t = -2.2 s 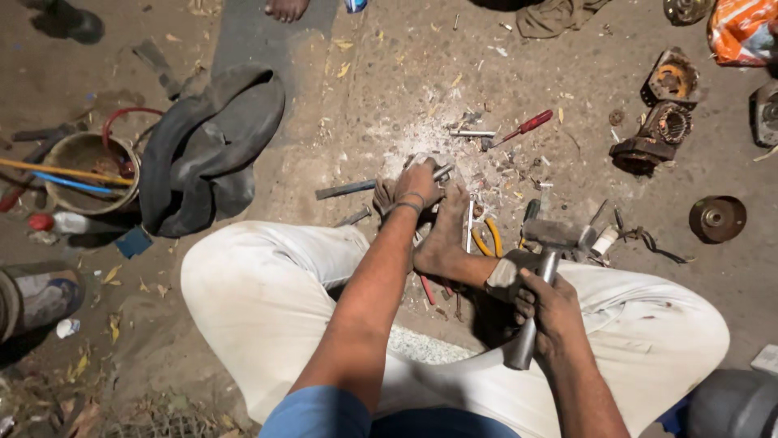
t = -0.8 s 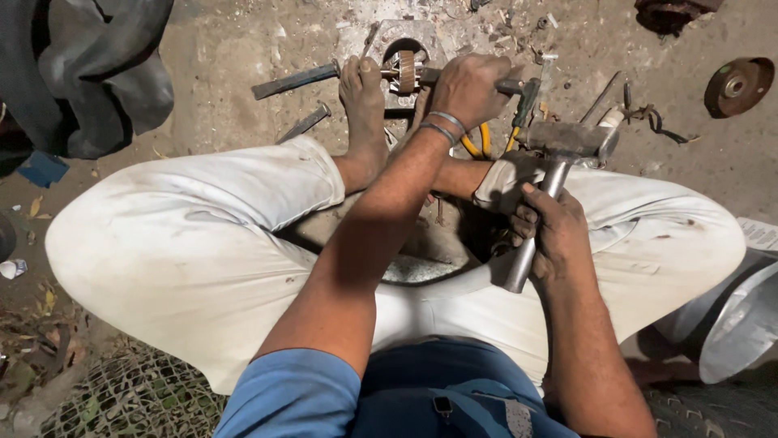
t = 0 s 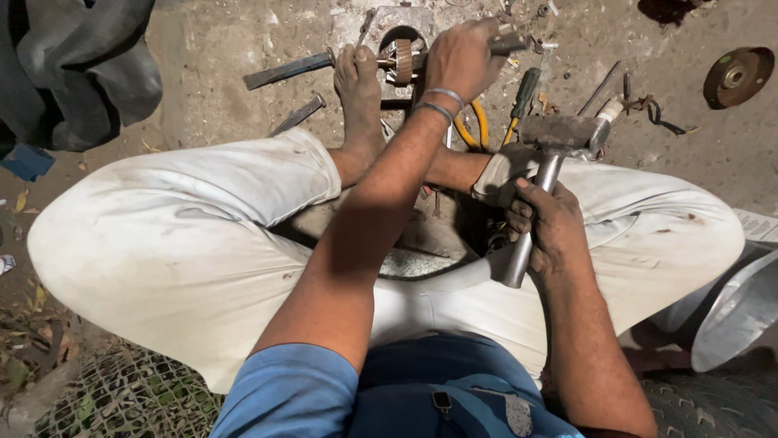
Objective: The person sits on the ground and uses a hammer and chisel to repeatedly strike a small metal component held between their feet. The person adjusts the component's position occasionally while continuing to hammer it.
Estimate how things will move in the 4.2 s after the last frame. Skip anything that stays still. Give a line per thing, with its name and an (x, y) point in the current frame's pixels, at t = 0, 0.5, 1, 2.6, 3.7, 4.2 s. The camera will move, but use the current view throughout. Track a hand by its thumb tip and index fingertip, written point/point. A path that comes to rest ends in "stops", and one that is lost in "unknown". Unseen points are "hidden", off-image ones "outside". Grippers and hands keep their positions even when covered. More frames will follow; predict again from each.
steel-handled hammer: (546, 175) (724, 211) (505, 160) hidden (550, 165) (550, 169)
dark steel chisel: (474, 52) (468, 54) (463, 52) (467, 62) (380, 65) (386, 42)
left hand: (497, 53)/(498, 36) (492, 51)/(500, 32) (490, 47)/(488, 19) (486, 66)/(490, 44) (395, 78)/(392, 30) (407, 55)/(396, 29)
right hand: (524, 182)/(528, 189) (655, 181)/(663, 185) (483, 162)/(496, 151) unknown

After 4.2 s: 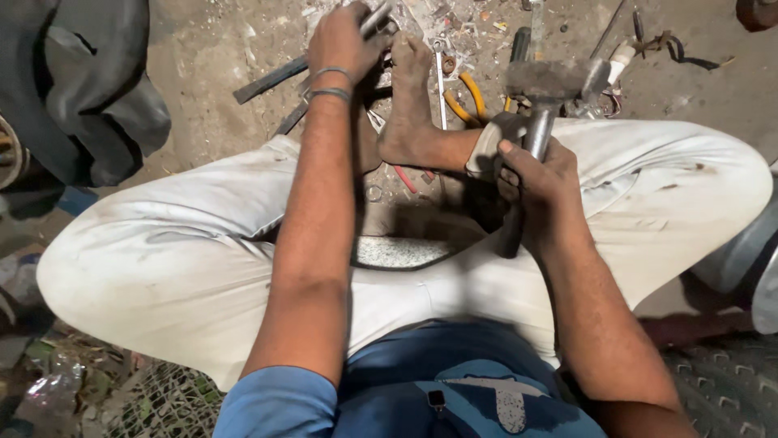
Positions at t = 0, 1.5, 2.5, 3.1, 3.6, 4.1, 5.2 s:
steel-handled hammer: (537, 131) (546, 128) (692, 97) (568, 113) (580, 105) (501, 48) (524, 123)
dark steel chisel: (362, 29) (449, 38) (442, 32) (447, 36) (438, 28) (420, 21) outside
left hand: (386, 38)/(370, 14) (481, 37)/(482, 13) (467, 28)/(468, 9) (474, 36)/(478, 20) (462, 30)/(461, 11) (447, 20)/(439, 11) outside
right hand: (507, 143)/(510, 143) (516, 138)/(528, 147) (645, 75)/(657, 88) (535, 122)/(544, 130) (541, 122)/(551, 130) (480, 71)/(509, 73) (492, 137)/(494, 146)

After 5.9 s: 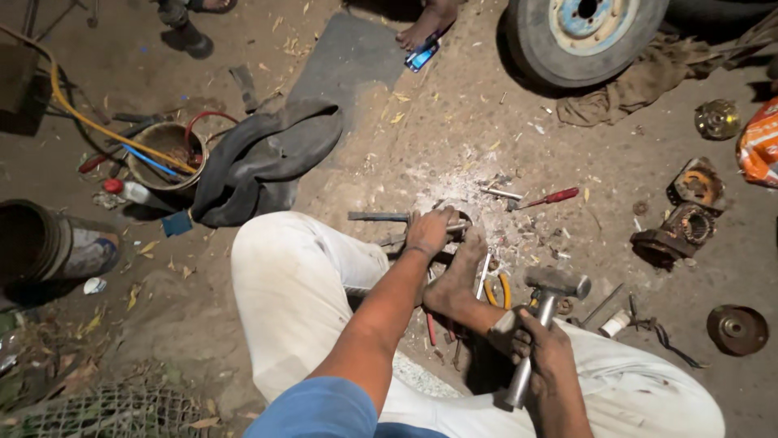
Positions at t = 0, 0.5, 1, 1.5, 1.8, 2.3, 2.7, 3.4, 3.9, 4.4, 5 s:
steel-handled hammer: (543, 316) (562, 312) (577, 307) (550, 314) (541, 312) (541, 317) (545, 329) (548, 333) (547, 332) (546, 332) (575, 331)
dark steel chisel: (440, 230) (449, 235) (453, 237) (446, 239) (444, 237) (444, 235) (452, 206) (510, 259) (509, 260) (508, 256) (507, 254)
small motor armature with shaft: (442, 224) (442, 224) (442, 224) (441, 224) (442, 222) (445, 225) (458, 234) stops
left hand: (447, 229)/(455, 206) (463, 218)/(468, 218) (474, 225)/(464, 209) (464, 221)/(466, 216) (454, 222)/(461, 209) (456, 233)/(458, 221) (466, 207)/(457, 198) (528, 265)/(533, 261) (519, 264)/(528, 264) (522, 262)/(529, 257) (523, 260)/(531, 248)
right hand: (523, 312)/(524, 320) (543, 308)/(541, 314) (560, 303)/(562, 311) (531, 312)/(534, 320) (523, 312)/(524, 320) (523, 314)/(522, 321) (525, 329)/(529, 338) (530, 333)/(534, 343) stops

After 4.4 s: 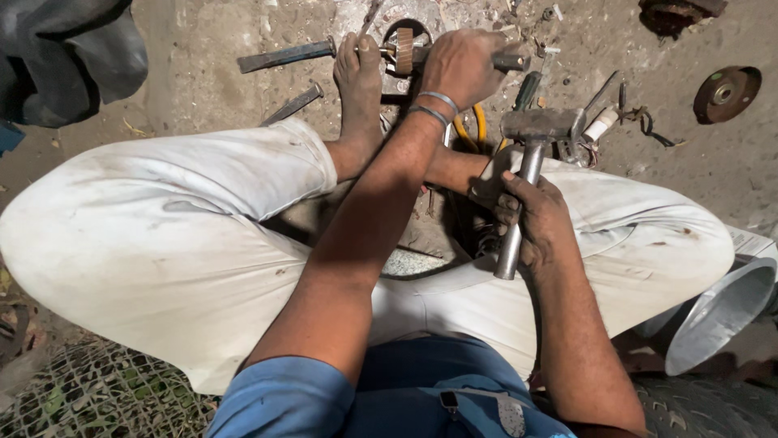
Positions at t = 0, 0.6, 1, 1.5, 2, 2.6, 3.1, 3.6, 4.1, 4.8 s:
steel-handled hammer: (529, 168) (567, 163) (596, 160) (552, 157) (549, 157) (559, 157) (557, 137) (553, 170) (547, 169) (520, 144)
dark steel chisel: (472, 58) (471, 58) (463, 60) (465, 61) (467, 59) (463, 61) (453, 63) (464, 74) (457, 67) (451, 85)
left hand: (490, 63)/(500, 54) (493, 63)/(505, 42) (488, 65)/(497, 53) (486, 65)/(489, 58) (492, 59)/(500, 44) (487, 58)/(493, 49) (471, 63)/(482, 55) (487, 82)/(491, 76) (481, 72)/(483, 64) (472, 93)/(476, 85)

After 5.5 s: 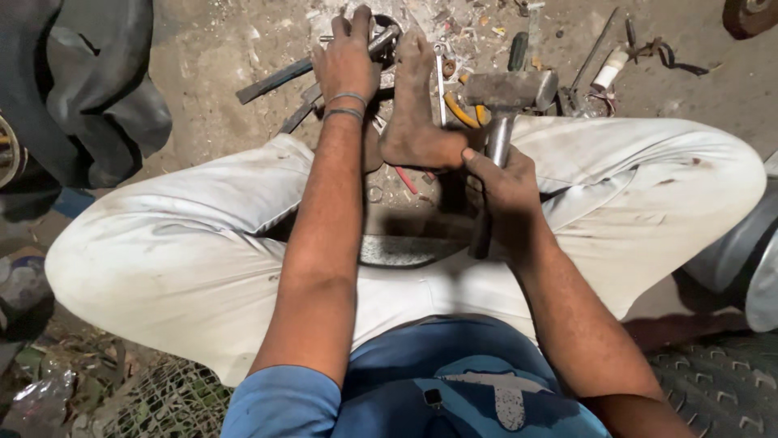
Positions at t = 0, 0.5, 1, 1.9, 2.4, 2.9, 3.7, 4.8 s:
steel-handled hammer: (498, 141) (497, 141) (494, 142) (511, 136) (505, 137) (639, 108) (716, 152) (551, 133)
dark steel chisel: (353, 67) (361, 45) (391, 46) (445, 48) (447, 43) (438, 40) (436, 43) (384, 30)
small motor armature with shaft: (361, 40) (373, 49) (376, 48) (380, 47) (380, 47) (380, 47) (380, 47) hidden
left hand: (376, 65)/(366, 9) (387, 59)/(375, 19) (429, 8)/(415, 11) (473, 50)/(480, 31) (474, 45)/(480, 28) (462, 39)/(467, 15) (452, 45)/(458, 31) (413, 35)/(399, 18)
right hand: (469, 153)/(472, 162) (470, 155)/(473, 163) (468, 152)/(477, 159) (486, 145)/(495, 153) (479, 149)/(491, 155) (580, 138)/(591, 153) (731, 130)/(756, 124) (513, 142)/(522, 147)

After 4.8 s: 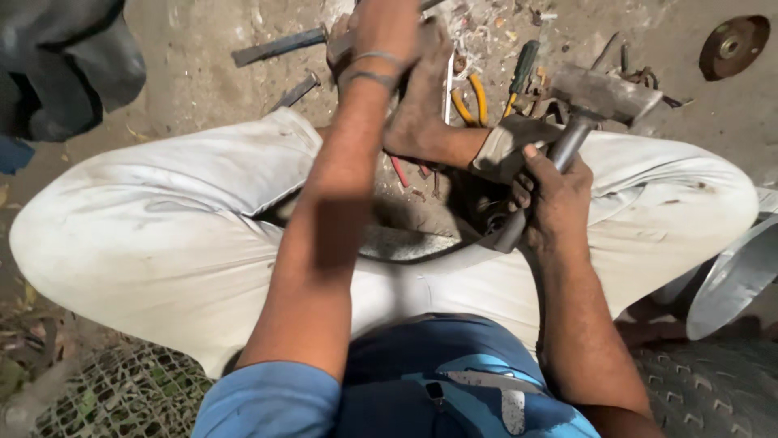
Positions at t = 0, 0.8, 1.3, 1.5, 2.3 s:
steel-handled hammer: (568, 144) (556, 146) (565, 142) (562, 142) (530, 110)
dark steel chisel: (401, 12) (377, 7) (459, 41) (460, 41) (453, 37)
left hand: (431, 24)/(419, 3) (413, 5)/outside (488, 52)/(502, 36) (486, 54)/(496, 37) (478, 51)/(479, 31)
right hand: (530, 148)/(536, 154) (520, 151)/(527, 163) (528, 149)/(534, 159) (526, 149)/(533, 161) (490, 113)/(505, 123)

